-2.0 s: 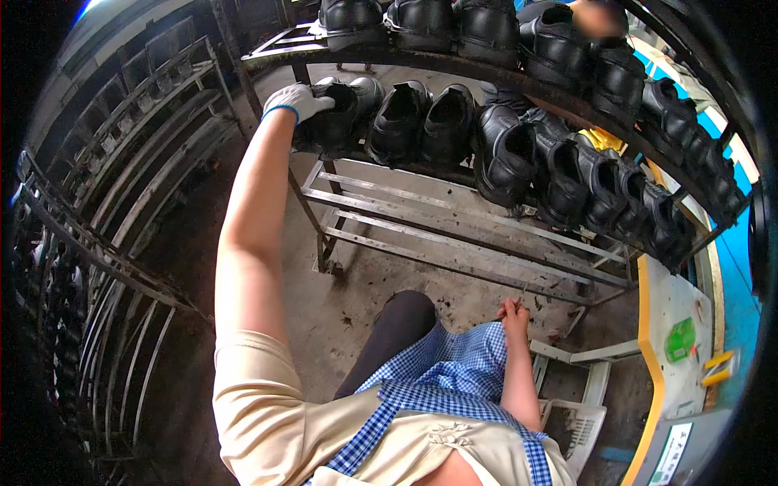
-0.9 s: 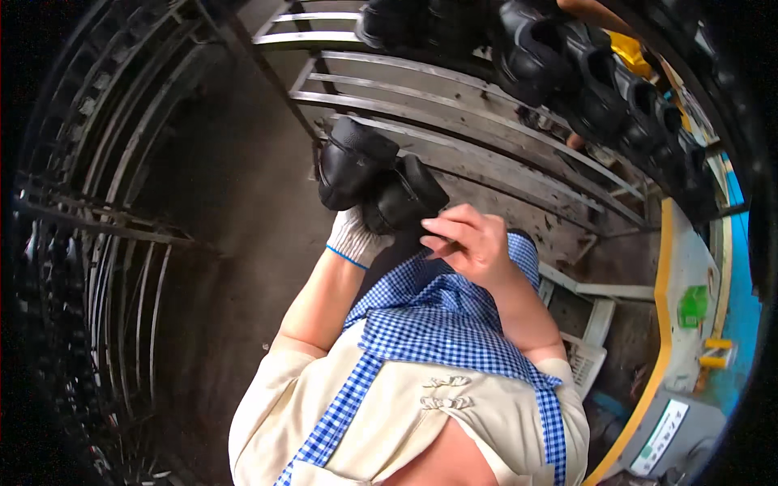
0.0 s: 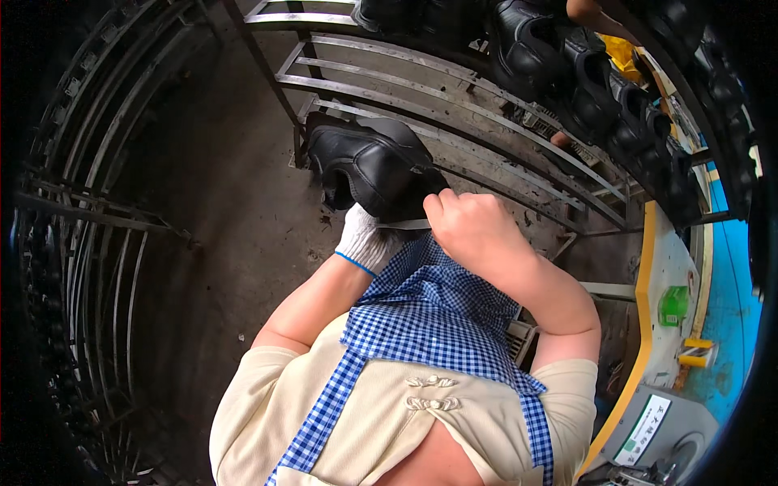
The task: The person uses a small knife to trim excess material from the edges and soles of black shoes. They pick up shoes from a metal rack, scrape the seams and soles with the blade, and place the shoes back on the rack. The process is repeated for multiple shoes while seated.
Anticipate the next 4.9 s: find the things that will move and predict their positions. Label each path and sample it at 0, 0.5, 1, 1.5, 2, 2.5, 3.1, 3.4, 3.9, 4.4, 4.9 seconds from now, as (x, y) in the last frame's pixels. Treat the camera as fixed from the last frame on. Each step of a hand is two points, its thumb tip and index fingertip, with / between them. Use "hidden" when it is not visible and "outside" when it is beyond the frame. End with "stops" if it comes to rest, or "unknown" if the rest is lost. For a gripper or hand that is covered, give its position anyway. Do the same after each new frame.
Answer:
pair of black shoes: (374, 168) (388, 172) (346, 143) (399, 176) (399, 198) (401, 204) (413, 216) (414, 215) (415, 215) (281, 65) outside
small yellow-handled knife: (416, 224) (444, 227) (495, 230) (515, 192) (477, 236) (504, 236) (507, 198) (482, 207) (540, 199) (518, 213) (495, 227)
left hand: (387, 177)/(403, 177) (393, 174)/(414, 171) (331, 157)/(346, 151) (351, 208)/(352, 175) (341, 217)/(352, 192) (329, 200)/(350, 190) (341, 231)/(361, 208) (339, 231)/(362, 204) (336, 233)/(355, 209) (240, 133)/(226, 122) outside
right hand: (444, 218)/(447, 213) (454, 226)/(462, 216) (484, 229)/(489, 223) (495, 196)/(497, 177) (496, 234)/(500, 220) (503, 239)/(512, 229) (498, 191)/(493, 176) (507, 202)/(514, 191) (515, 205)/(524, 200) (494, 225)/(498, 220) (477, 236)/(480, 234)

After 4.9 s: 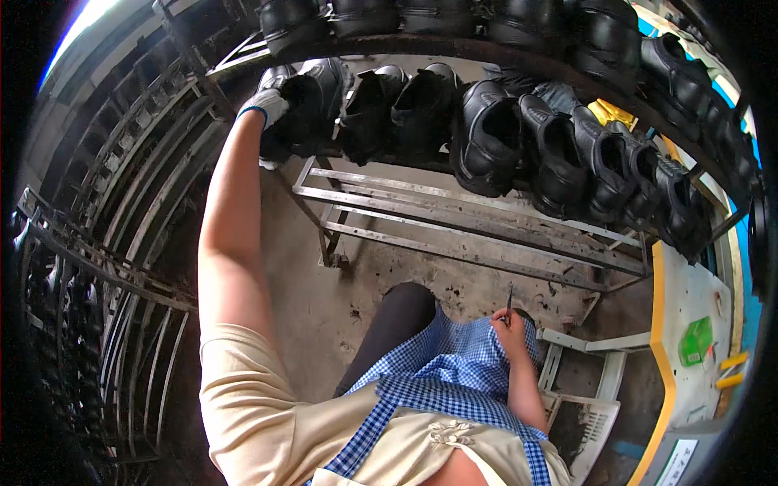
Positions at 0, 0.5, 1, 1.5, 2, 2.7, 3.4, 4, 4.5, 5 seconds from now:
pair of black shoes: (399, 112) (399, 112) (394, 111) (407, 115) (372, 176) (355, 297) (370, 296) stops
small yellow-handled knife: (508, 307) (501, 306) (503, 257) (500, 169) (497, 183) (372, 331) (424, 279) (399, 341) (400, 333) (401, 326)
left hand: (283, 107)/(279, 105) (292, 112)/(287, 110) (391, 83)/(359, 79) (356, 110)/(371, 101) (348, 196)/(358, 179) (357, 300)/(376, 294) (367, 296)/(384, 290) (360, 292)/(377, 290) stops
right hand: (492, 319)/(494, 316) (488, 321)/(489, 319) (516, 273)/(524, 258) (485, 167)/(515, 147) (483, 184)/(509, 157) (395, 314)/(373, 302) (413, 270)/(424, 266) (411, 331)/(406, 324) (413, 324)/(414, 320) (404, 344)/(404, 330)

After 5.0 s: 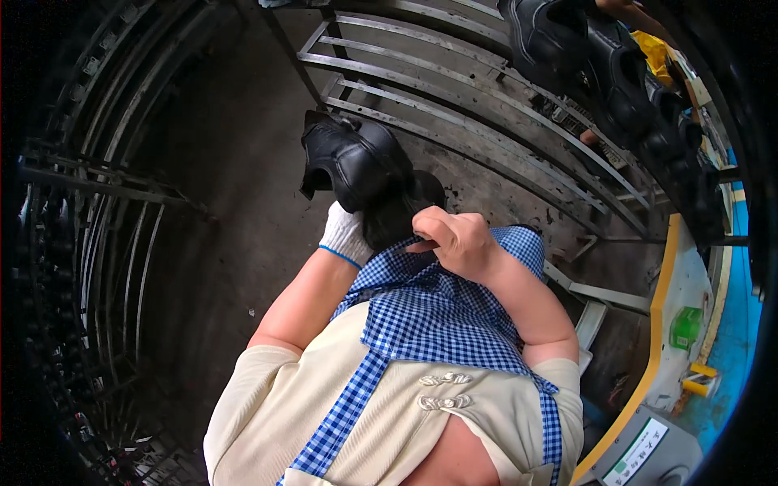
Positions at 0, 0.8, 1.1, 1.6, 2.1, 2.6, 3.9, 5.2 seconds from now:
pair of black shoes: (371, 176) (392, 176) (404, 179) (420, 194) (416, 205) (407, 166) (397, 172) (385, 126)
small yellow-handled knife: (416, 219) (524, 194) (551, 193) (497, 179) (494, 199) (562, 189) (540, 224) (541, 227)
left hand: (365, 172)/(390, 169) (354, 211)/(361, 173) (346, 213)/(360, 184) (359, 214)/(370, 199) (358, 220)/(353, 219) (344, 196)/(359, 170) (338, 204)/(361, 171) (338, 177)/(344, 149)
right hand: (414, 242)/(420, 225) (515, 187)/(526, 183) (527, 188)/(531, 174) (520, 177)/(516, 158) (515, 194)/(525, 182) (536, 196)/(542, 191) (537, 225)/(553, 213) (520, 226)/(527, 221)

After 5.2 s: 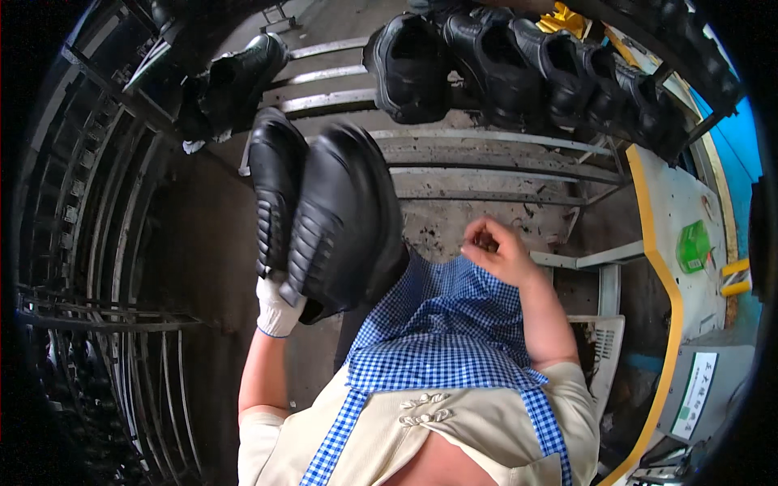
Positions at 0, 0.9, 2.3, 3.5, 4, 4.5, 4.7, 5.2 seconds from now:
pair of black shoes: (322, 213) (315, 66) stops
single black shoe: (408, 69) (408, 69) (417, 251) (447, 255) (470, 263) (461, 268) (460, 268) (454, 265)
small yellow-handled knife: (484, 241) hidden hidden (711, 270) (712, 300) (587, 220) (588, 214) hidden
thin applicator stick: hidden hidden hidden (700, 251) (705, 255) (541, 209) (525, 205) (512, 225)
left hand: (299, 272)/(293, 247) (308, 38)/(300, 34) (400, 224)/(380, 172) (441, 212)/(439, 178) (485, 225)/(478, 194) (481, 231)/(475, 205) (476, 229)/(467, 204) (469, 224)/(453, 201)
right hand: (463, 250)/(468, 242) (496, 243)/(499, 234) (437, 303)/(442, 246) (708, 263)/(707, 261) (711, 278)/(709, 267) (575, 218)/(561, 214) (561, 217)/(550, 211) (546, 263)/(543, 250)

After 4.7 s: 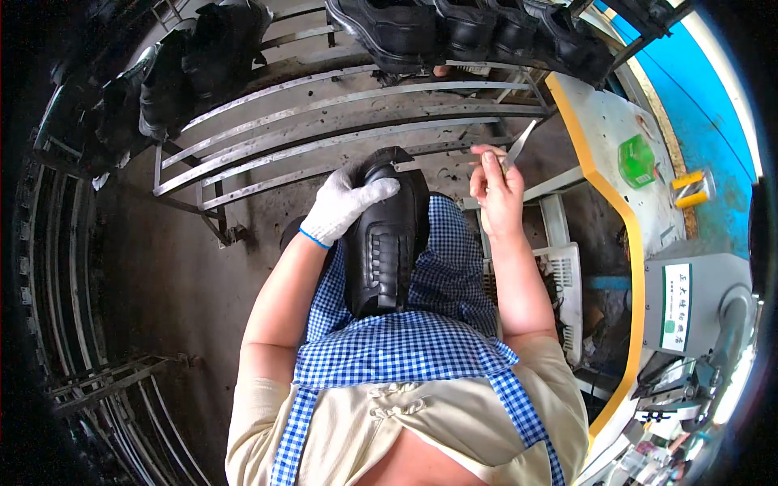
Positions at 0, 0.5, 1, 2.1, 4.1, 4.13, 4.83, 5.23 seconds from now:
single black shoe: (387, 233) (380, 232) (376, 232) (383, 233) (361, 232) stops
small yellow-handled knife: (515, 148) hidden hidden (532, 151) hidden hidden (374, 181) (369, 178)
thin applicator stick: (442, 152) (431, 175) (664, 174) (478, 145) hidden hidden hidden hidden
left hand: (394, 189)/(381, 165) (385, 185)/(366, 165) (379, 183)/(369, 169) (388, 189)/(370, 165) (355, 190)/(347, 165) (357, 190)/(347, 165) (355, 192)/(343, 168) (352, 189)/(338, 169)
right hand: (485, 156)/(473, 153) (478, 208)/(472, 194) (678, 192)/(678, 187) (521, 145)/(508, 144) (432, 195)/(422, 174) (423, 200)/(411, 179) (408, 199)/(390, 181) (400, 200)/(384, 177)

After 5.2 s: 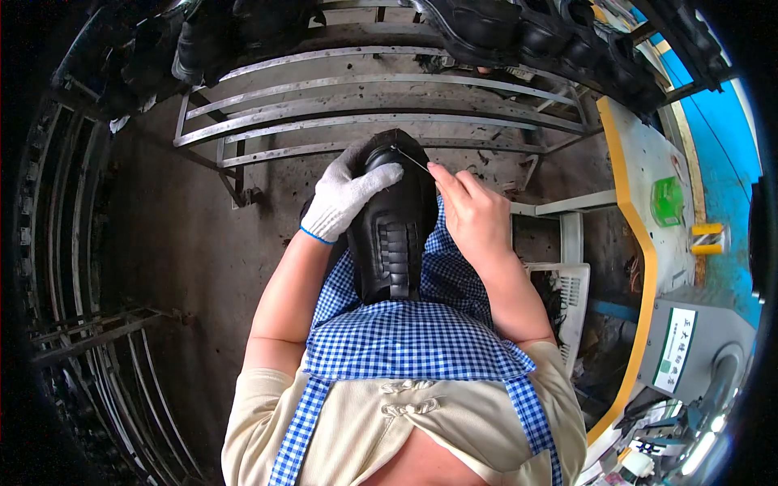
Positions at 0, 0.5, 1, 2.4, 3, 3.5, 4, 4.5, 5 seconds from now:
right hand: (443, 191)/(432, 165) (429, 185)/(425, 164) (424, 183)/(421, 165) stops

